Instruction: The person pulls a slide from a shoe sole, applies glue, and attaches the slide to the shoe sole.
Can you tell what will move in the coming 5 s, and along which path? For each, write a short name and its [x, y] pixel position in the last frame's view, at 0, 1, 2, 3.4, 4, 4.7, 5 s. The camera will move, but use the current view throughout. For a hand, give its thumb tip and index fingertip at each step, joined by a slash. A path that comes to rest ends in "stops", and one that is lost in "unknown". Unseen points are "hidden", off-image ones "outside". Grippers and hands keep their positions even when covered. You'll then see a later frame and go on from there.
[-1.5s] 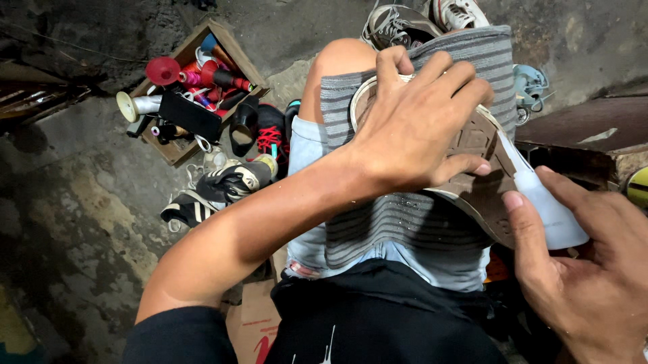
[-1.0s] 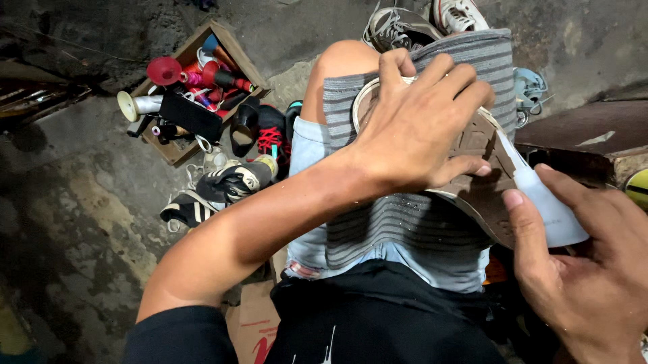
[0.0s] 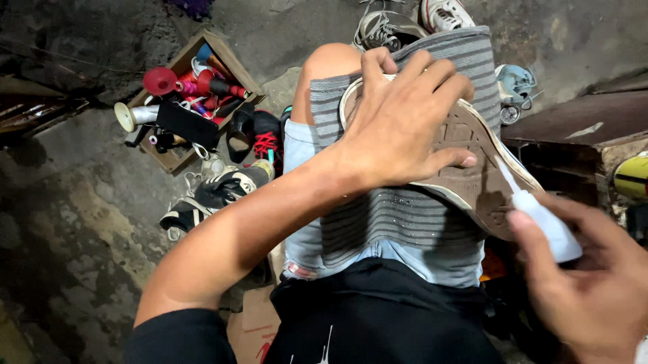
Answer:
white glue bottle: [544, 222] [552, 132] [588, 136] [556, 120] [549, 114] [539, 104] [537, 107]
right hand: [520, 212]/[539, 195] [491, 132]/[499, 124] [569, 153]/[566, 116] [491, 129]/[498, 122] [491, 129]/[513, 141] [483, 124]/[504, 132] [479, 121]/[496, 128]

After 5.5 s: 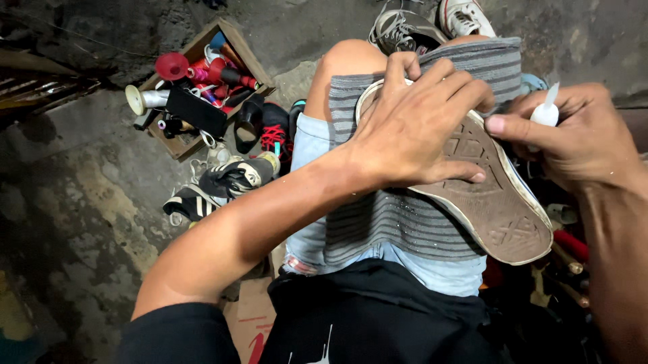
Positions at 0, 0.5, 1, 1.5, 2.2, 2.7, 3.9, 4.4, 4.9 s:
white sneaker with brown sole: [464, 167] [463, 168] [464, 172] [465, 171] [459, 175] [461, 173] [437, 159] [439, 167] [439, 157]
white glue bottle: [545, 114] [539, 110] [549, 132] [561, 168] [576, 207] [578, 258] [574, 249] [598, 237] [546, 221]
left hand: [485, 184]/[482, 109] [484, 186]/[478, 110] [488, 186]/[477, 114] [495, 187]/[478, 116] [492, 194]/[479, 119] [493, 185]/[474, 115] [419, 206]/[400, 92] [437, 199]/[440, 113] [443, 199]/[435, 92]
right hand: [489, 125]/[507, 133] [481, 116]/[510, 134] [490, 139]/[501, 139] [503, 173]/[506, 155] [522, 210]/[522, 207] [534, 253]/[549, 221] [521, 239]/[553, 197] [584, 251]/[591, 225] [535, 228]/[544, 200]

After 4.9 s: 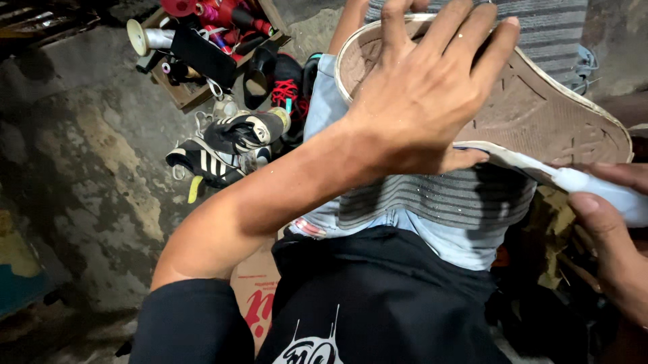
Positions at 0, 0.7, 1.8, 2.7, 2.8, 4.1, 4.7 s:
white sneaker with brown sole: [491, 106] [491, 106] [491, 104] [493, 111] [496, 111] [530, 115] [501, 112]
white glue bottle: [599, 192] [595, 190] [606, 197] outside outside hidden [634, 203]
left hand: [483, 159]/[507, 17] [487, 157]/[503, 15] [483, 158]/[501, 14] [483, 154]/[511, 28] [484, 155]/[510, 34] [434, 189]/outside [427, 197]/outside
right hand: [585, 199]/[600, 170] [566, 191]/[589, 168] [584, 192]/[592, 170] [550, 196]/[643, 183] [553, 194]/[624, 171] [639, 261]/[614, 233] [585, 205]/[608, 173]

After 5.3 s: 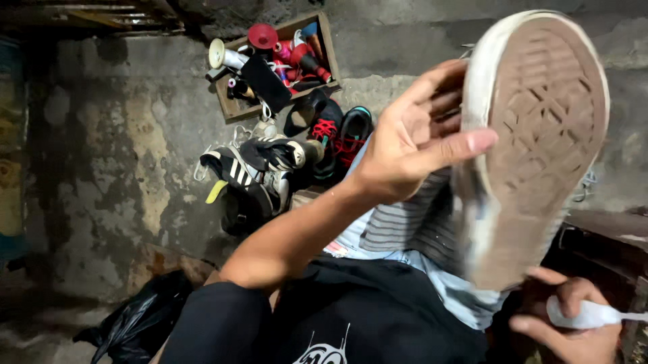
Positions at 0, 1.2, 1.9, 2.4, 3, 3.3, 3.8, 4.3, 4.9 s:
white sneaker with brown sole: [526, 147] [521, 243] [494, 233] [490, 231] [496, 228] stops
white glue bottle: [585, 314] outside outside [639, 269] [645, 292] [619, 287] [608, 266] [600, 263] [633, 286]
left hand: [487, 147]/[479, 65] [572, 226]/[594, 218] [544, 227]/[552, 200] [544, 215]/[544, 209] [539, 209]/[547, 203] [537, 208]/[549, 204] [535, 212]/[550, 196] stops
right hand: [525, 320]/[576, 314] [580, 225]/[639, 265] [576, 225]/[621, 264] [571, 224]/[611, 262] [643, 293]/[636, 272] [599, 285]/[619, 262] [585, 259]/[610, 246] [577, 253]/[603, 241] [613, 278]/[593, 270]

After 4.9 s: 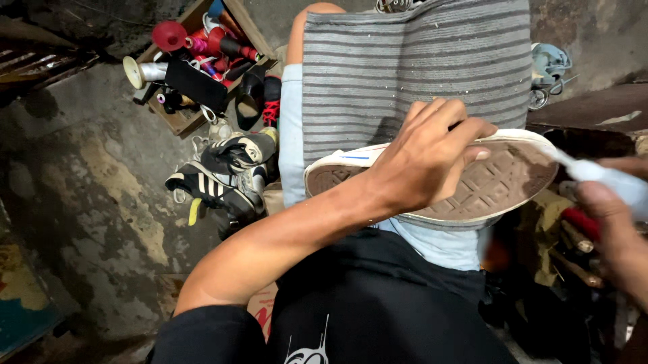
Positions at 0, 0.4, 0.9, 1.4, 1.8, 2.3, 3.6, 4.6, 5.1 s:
white sneaker with brown sole: [441, 180] [445, 181] [450, 182] [449, 182] [450, 181] [453, 182] [452, 183] [452, 184] [456, 185]
white glue bottle: [611, 186] [581, 154] [581, 156] [582, 157] [583, 155] [590, 150] [587, 196] [617, 207] [623, 183]
left hand: [481, 151]/[487, 133] [484, 152]/[491, 140] [486, 148]/[492, 146] [491, 160]/[496, 147] [492, 165]/[496, 156] [501, 168]/[498, 158] [500, 165]/[501, 163] [492, 166]/[496, 160] [496, 170]/[496, 165]
right hand: [588, 185]/[568, 180] [514, 161]/[564, 143] [497, 148]/[562, 143] [498, 148]/[565, 142] [509, 156]/[566, 145] [566, 156]/[585, 130] [576, 195]/[589, 169] [607, 204]/[614, 184] [641, 185]/[611, 163]

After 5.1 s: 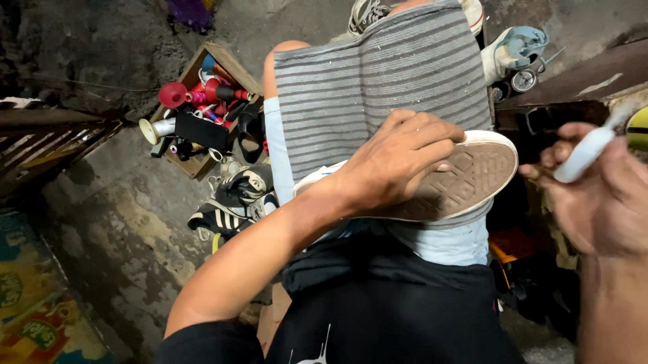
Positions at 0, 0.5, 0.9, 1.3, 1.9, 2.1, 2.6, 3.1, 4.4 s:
white glue bottle: [585, 154] [560, 153] [554, 161] [552, 162] [549, 162] [548, 160] [549, 153] [568, 146] [504, 175]
left hand: [449, 164]/[449, 159] [451, 164]/[446, 161] [453, 165]/[449, 161] [450, 167]/[450, 162] [444, 165]/[444, 165] [440, 158]/[442, 163] [448, 161]/[445, 148] [447, 154]/[440, 140] [449, 158]/[439, 138]
right hand: [598, 153]/[573, 136] [484, 146]/[535, 152] [485, 147]/[530, 169] [481, 155]/[530, 175] [477, 153]/[530, 174] [478, 152]/[529, 173] [473, 154]/[532, 166] [502, 145]/[550, 155] [488, 174]/[500, 156]

